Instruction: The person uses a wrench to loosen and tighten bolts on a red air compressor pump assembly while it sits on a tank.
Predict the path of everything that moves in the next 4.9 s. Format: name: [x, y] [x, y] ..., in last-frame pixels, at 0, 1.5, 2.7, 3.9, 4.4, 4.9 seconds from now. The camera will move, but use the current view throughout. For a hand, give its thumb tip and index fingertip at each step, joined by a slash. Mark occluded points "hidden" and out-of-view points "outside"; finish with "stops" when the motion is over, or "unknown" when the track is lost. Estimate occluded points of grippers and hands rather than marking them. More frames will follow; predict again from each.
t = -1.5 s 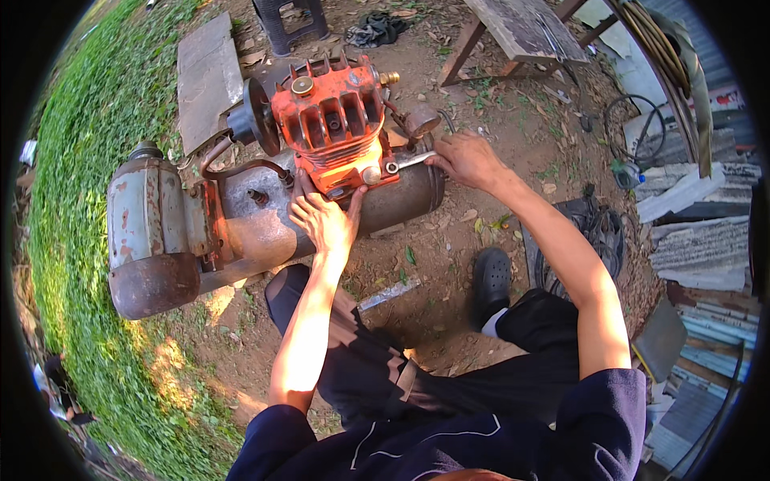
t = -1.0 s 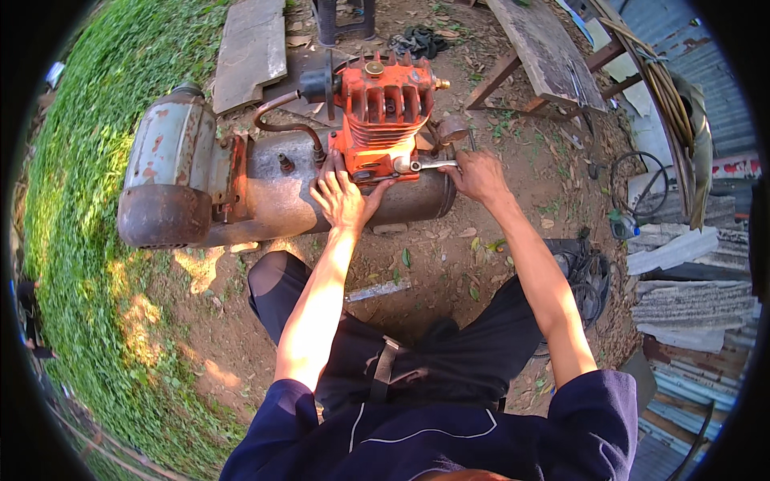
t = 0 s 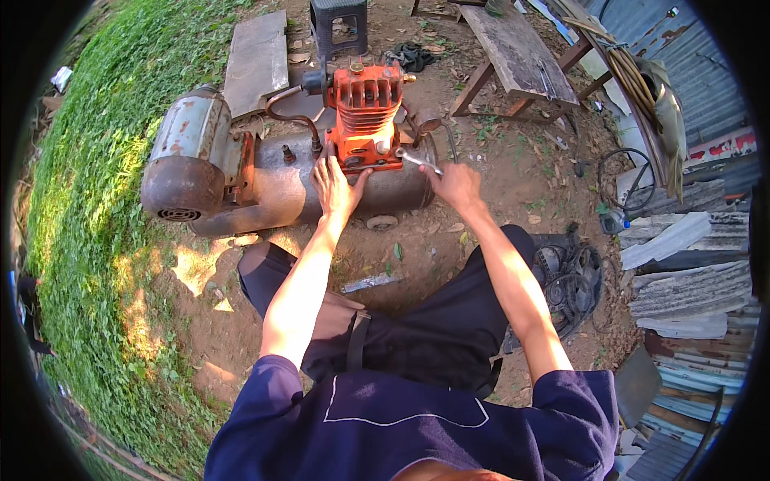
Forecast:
silver combination wrench: [427, 166] [315, 199] [360, 177] [353, 192] [296, 186] [361, 183]
left hand: [368, 170]/[330, 144] [330, 167]/[325, 165] [329, 174]/[326, 159] [315, 177]/[322, 161] [284, 157]/[283, 155] [323, 171]/[317, 156]
right hand: [424, 168]/[443, 178] [310, 195]/[300, 201] [359, 178]/[362, 184] [349, 188]/[346, 206] [283, 194]/[274, 198] [363, 184]/[369, 190]

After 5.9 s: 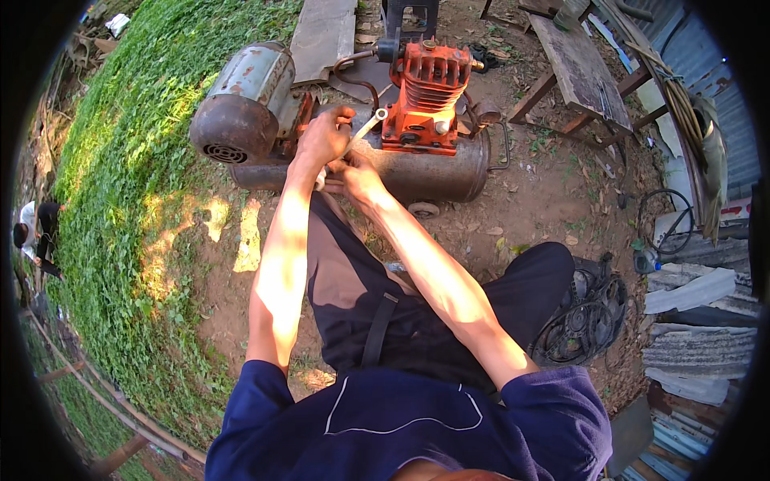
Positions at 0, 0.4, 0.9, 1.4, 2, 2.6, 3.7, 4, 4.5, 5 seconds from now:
silver combination wrench: [350, 144] [421, 165] [407, 168] [380, 170] [418, 156] [411, 163] [381, 161] [423, 160] [419, 154] [413, 159]
left hand: [341, 125]/[347, 113] [385, 150]/[386, 133] [379, 154]/[378, 130] [355, 128]/[362, 121] [384, 152]/[379, 126] [378, 156]/[383, 128] [354, 135]/[363, 141] [369, 140]/[364, 139] [371, 144]/[368, 125] [380, 155]/[384, 126]
right hand: [333, 156]/[325, 156] [423, 169]/[423, 175] [406, 170]/[401, 184] [374, 179]/[364, 186] [420, 157]/[418, 170] [410, 162]/[407, 183] [375, 165]/[362, 176] [420, 163]/[426, 176] [413, 152]/[424, 166] [411, 161]/[423, 176]

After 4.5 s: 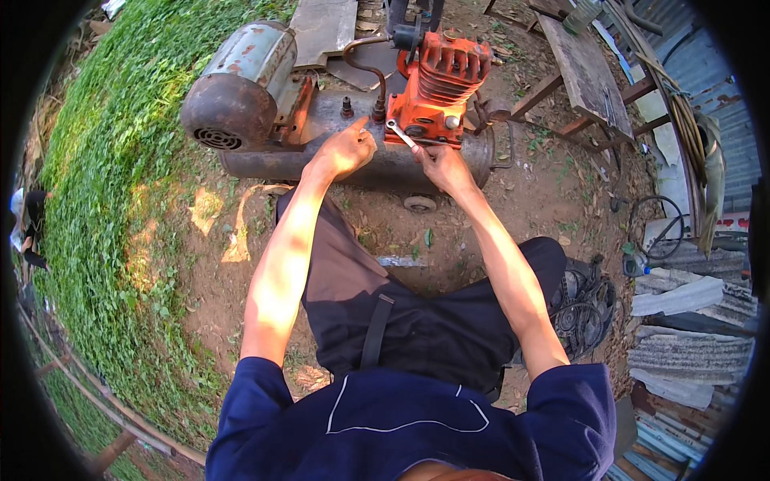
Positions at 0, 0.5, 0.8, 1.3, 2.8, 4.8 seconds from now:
silver combination wrench: [417, 149] [412, 154] [397, 163] [385, 166] [419, 147] [403, 164]
left hand: [369, 137]/[365, 117] [377, 148]/[383, 119] [375, 148]/[384, 121] [366, 133]/[363, 121] [355, 142]/[349, 120] [375, 163]/[384, 121]
right hand: [412, 147]/[421, 161] [410, 156]/[421, 172] [395, 152]/[401, 175] [388, 151]/[370, 171] [413, 141]/[417, 158] [407, 155]/[402, 173]

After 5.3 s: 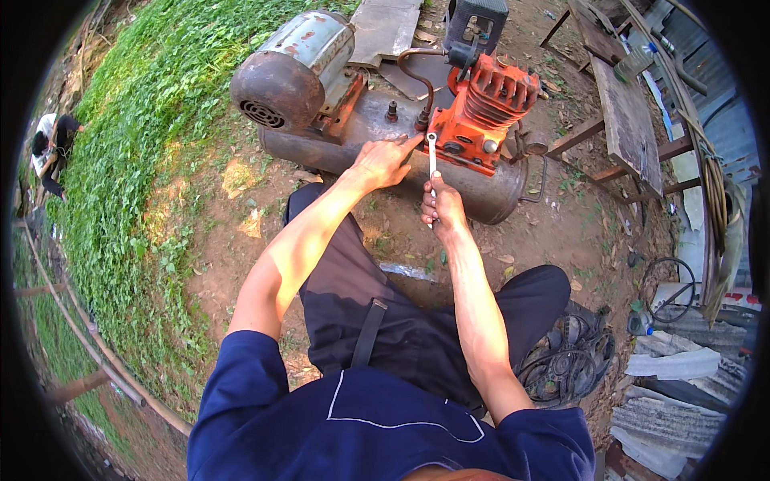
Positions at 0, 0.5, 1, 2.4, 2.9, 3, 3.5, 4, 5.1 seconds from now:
silver combination wrench: [433, 176] [435, 178] [420, 174] [396, 155] [379, 151] [409, 173] [452, 168] [451, 170] [432, 180]
left hand: [407, 168]/[416, 131] [409, 171]/[387, 117] [407, 179]/[391, 123] [388, 155]/[391, 124] [394, 164]/[397, 126] [394, 176]/[391, 124] [396, 182]/[394, 122] unknown
right hand: [438, 171]/[429, 190] [441, 171]/[432, 192] [426, 172]/[408, 186] [400, 151]/[381, 154] [391, 148]/[370, 153] [407, 170]/[393, 174] [451, 167]/[452, 182] [448, 165]/[446, 187] [438, 170]/[427, 190]

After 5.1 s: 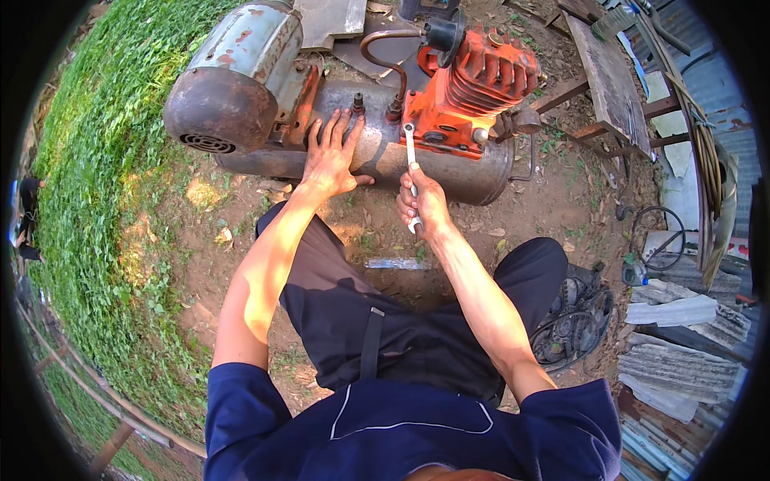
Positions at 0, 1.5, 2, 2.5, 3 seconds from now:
silver combination wrench: [413, 174] [382, 163] [420, 170] [436, 162] [418, 173]
left hand: [371, 182]/[358, 117] [367, 160]/[366, 123] [394, 174]/[364, 116] unknown
right hand: [417, 162]/[409, 185] [386, 157]/[368, 165] [415, 159]/[396, 172] [435, 149]/[435, 182] [421, 157]/[415, 187]

